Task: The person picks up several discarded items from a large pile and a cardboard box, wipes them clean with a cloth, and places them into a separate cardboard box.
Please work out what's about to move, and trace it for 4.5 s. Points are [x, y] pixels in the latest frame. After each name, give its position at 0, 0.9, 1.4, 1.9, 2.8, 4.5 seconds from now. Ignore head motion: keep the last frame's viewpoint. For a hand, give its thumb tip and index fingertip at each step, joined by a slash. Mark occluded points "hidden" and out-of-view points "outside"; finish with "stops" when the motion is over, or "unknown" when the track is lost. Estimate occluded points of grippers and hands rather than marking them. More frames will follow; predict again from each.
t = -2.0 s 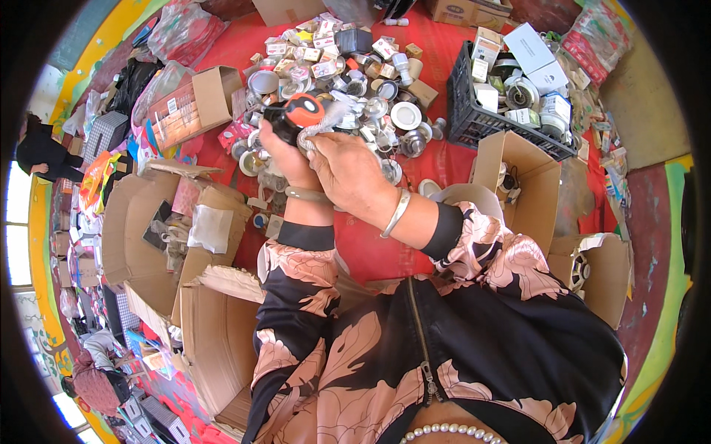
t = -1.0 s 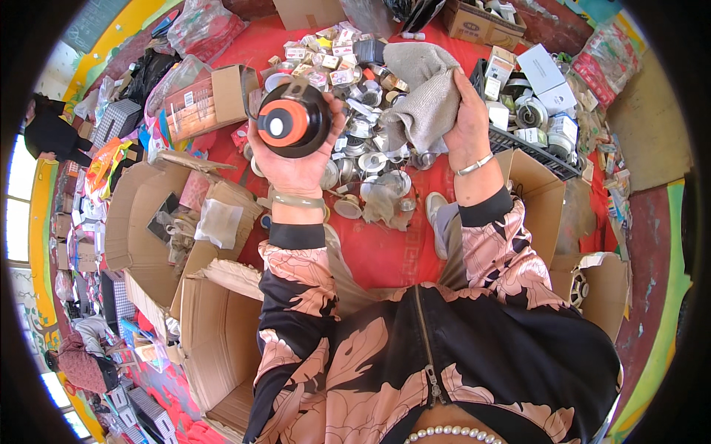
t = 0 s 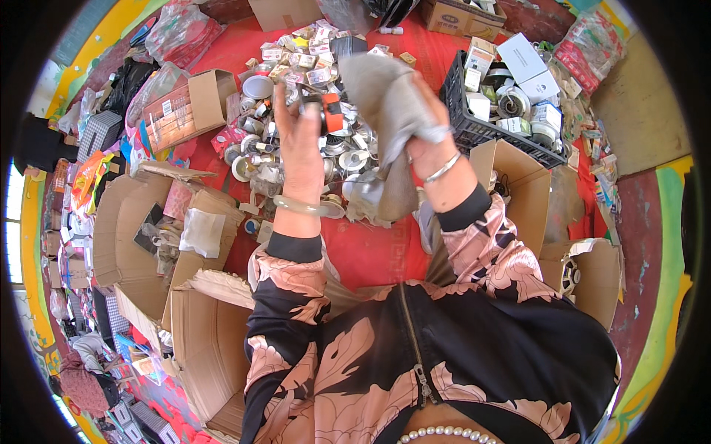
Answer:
black and orange light fixture: [319, 113] [337, 110] [332, 109] [326, 123] [344, 134] [254, 120]
grey cloth: [389, 120] [369, 162] [385, 125] [367, 161] [371, 166] [359, 185]
left hand: [308, 110]/[290, 88] [351, 140]/[314, 91] [320, 126]/[316, 81] [343, 121]/[329, 99] [327, 116]/[343, 120] [236, 121]/[244, 103]
right hand: [419, 77]/[393, 78] [358, 115]/[355, 116] [381, 92]/[381, 76] [350, 125]/[341, 109] [351, 104]/[347, 94] [346, 145]/[331, 133]

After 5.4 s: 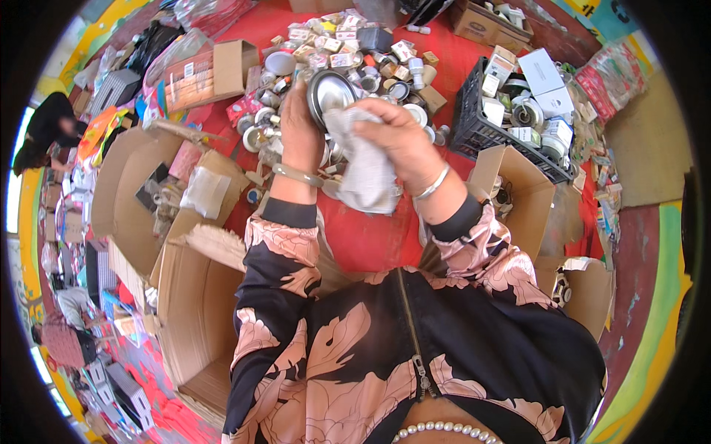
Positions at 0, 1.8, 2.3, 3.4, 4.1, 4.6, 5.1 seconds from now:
grey cloth: [364, 161] [448, 159] [458, 160] [442, 157] [455, 161] [462, 153] [453, 145]
white downlight with black heat sink: hidden hidden hidden [344, 134] [354, 149] [353, 99] [364, 129]
left hand: [315, 96]/[307, 80] [258, 83]/[255, 81] [319, 127]/[309, 122] [348, 142]/[346, 136] [359, 157]/[353, 149] [326, 106]/[355, 95] [336, 113]/[363, 106]
right hand: [356, 127]/[348, 113] [476, 126]/[462, 115] [484, 135]/[469, 127] [468, 132]/[457, 128] [484, 132]/[467, 124] [497, 128]/[483, 115] [484, 125]/[472, 115]

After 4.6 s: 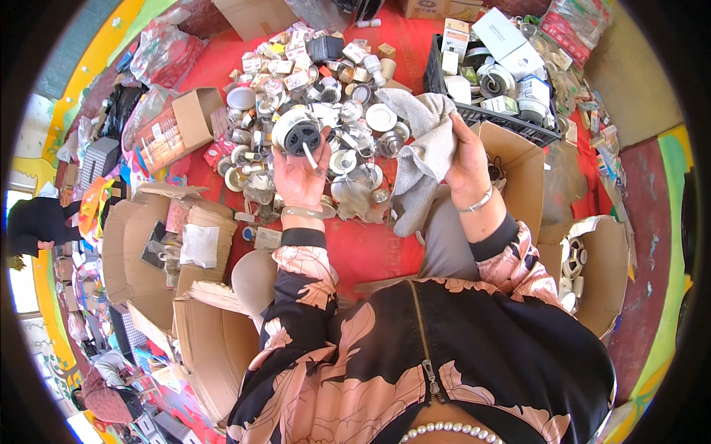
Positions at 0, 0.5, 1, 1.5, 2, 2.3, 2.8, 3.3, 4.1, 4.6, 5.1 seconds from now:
grey cloth: [422, 153] [409, 148] [329, 198] [355, 203] [357, 181] [359, 203] [359, 146] [357, 181] [335, 164] [392, 189] [383, 190]
white downlight with black heat sink: [298, 131] [306, 166] [296, 167] [312, 177] [328, 149] [336, 142] [314, 157] [337, 146] [329, 176] [339, 179] [344, 187]
left hand: [273, 148]/[300, 125] [270, 162]/[301, 141] [287, 154]/[304, 145] [293, 167]/[302, 150] [297, 154]/[322, 146] [312, 161]/[322, 146] [278, 151]/[286, 140] [309, 153]/[320, 137] [343, 183]/[333, 156] [337, 201]/[330, 168] [339, 208]/[334, 176]
right hand: [453, 114]/[434, 105] [437, 116]/[421, 109] [317, 171]/[310, 152] [328, 185]/[314, 156] [351, 124]/[351, 126] [369, 113]/[355, 118] [381, 103]/[362, 109] [367, 117]/[354, 123] [331, 174]/[315, 153] [358, 167]/[346, 147] [351, 179]/[341, 162]

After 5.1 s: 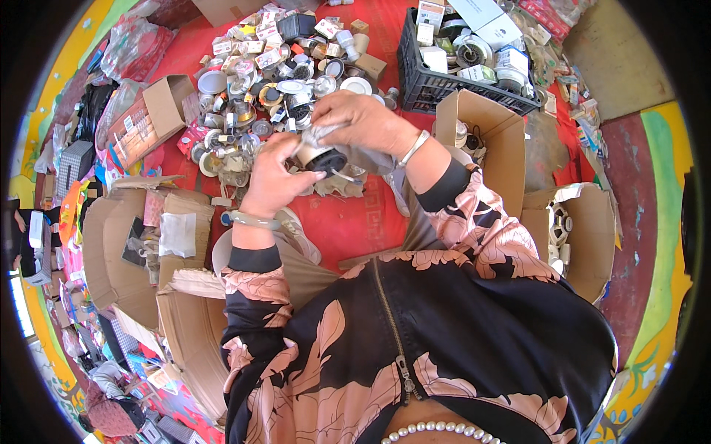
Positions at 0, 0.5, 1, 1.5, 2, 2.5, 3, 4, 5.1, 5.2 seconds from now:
grey cloth: [361, 153] [356, 135] [299, 127] [372, 122] [323, 113] [314, 169] [339, 153] [348, 107] [313, 150] [318, 149]
white downlight with black heat sink: [320, 153] [304, 141] [297, 142] [279, 118] [283, 112] [255, 113] [309, 107] [261, 117] [294, 137] [298, 136]
left hand: [316, 175]/[310, 143] [303, 168]/[295, 131] [309, 152]/[296, 128] [281, 133]/[275, 118] [258, 121]/[271, 105] [244, 122]/[250, 115] [299, 136]/[289, 102] [258, 125]/[261, 108] [262, 124]/[281, 110] [267, 123]/[283, 109]
right hand: [327, 144]/[316, 127] [343, 100]/[343, 91] [305, 137]/[306, 130] [366, 69]/[365, 68] [315, 91]/[317, 71] [312, 133]/[297, 121] [332, 97]/[322, 88] [368, 70]/[365, 60] [306, 120]/[294, 107] [310, 118]/[300, 103]

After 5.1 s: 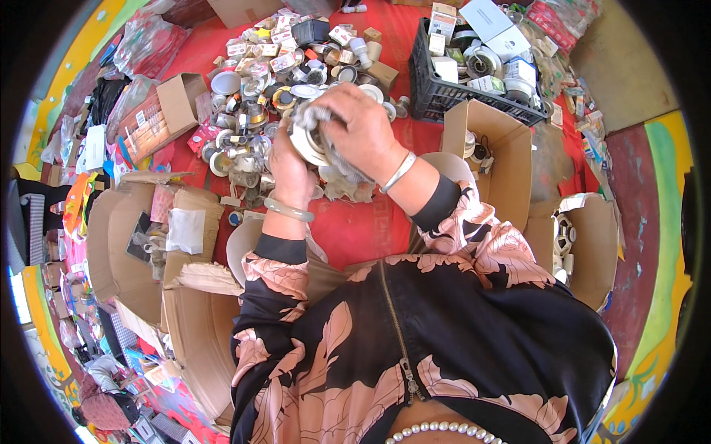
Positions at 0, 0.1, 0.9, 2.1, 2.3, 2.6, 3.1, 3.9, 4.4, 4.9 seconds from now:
grey cloth: [333, 150] [337, 149] [329, 175] [326, 152] hidden hidden hidden [321, 154] hidden hidden
white downlight with black heat sink: [312, 138] [316, 137] [299, 132] [292, 125] [315, 117] [349, 108] [327, 103] [283, 94] [274, 101] [267, 109]
white wipe: [185, 231] [185, 231] [185, 231] [185, 231] [185, 231] [185, 236] [131, 202] [288, 41] [255, 94] [263, 58]
left hand: [282, 123]/[301, 110] [287, 122]/[302, 110] [274, 129]/[294, 117] [270, 133]/[281, 118] [310, 132]/[322, 119] [313, 154]/[325, 143] [306, 147]/[318, 139] [259, 88]/[279, 73] [233, 116]/[255, 96] [232, 108]/[248, 91]
right hand: [327, 121]/[317, 107] [331, 119]/[323, 103] [319, 152]/[300, 144] [165, 126]/[155, 111] [152, 221]/[133, 196] [184, 232]/[167, 224] [124, 183]/[130, 181] [288, 81]/[278, 62] [272, 154]/[239, 132] [270, 100]/[267, 74]

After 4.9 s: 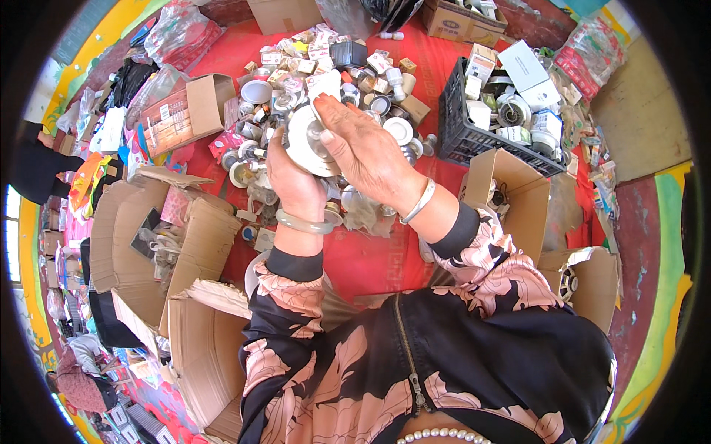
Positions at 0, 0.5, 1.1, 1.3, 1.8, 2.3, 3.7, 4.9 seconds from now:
grey cloth: hidden hidden [324, 200] [323, 191] [322, 173] [347, 176] hidden hidden
white downlight with black heat sink: [313, 140] [306, 147] [293, 132] [303, 136] [277, 132] [299, 141] hidden hidden
white wipe: [324, 89] [320, 94] [319, 123] [308, 128] [320, 134] [345, 108] [319, 144] [335, 125]
left hand: [277, 132]/[295, 116] [282, 129]/[297, 117] [267, 129]/[284, 119] [274, 131]/[296, 119] [252, 130]/[267, 112] [262, 131]/[284, 109] [301, 136]/[328, 125] [314, 137]/[324, 126]
right hand: [328, 138]/[324, 106] [317, 153]/[309, 109] [319, 178]/[312, 142] [322, 147]/[324, 108] [359, 125]/[341, 104] [365, 113]/[354, 101] [334, 191]/[329, 187] [338, 169]/[329, 167]

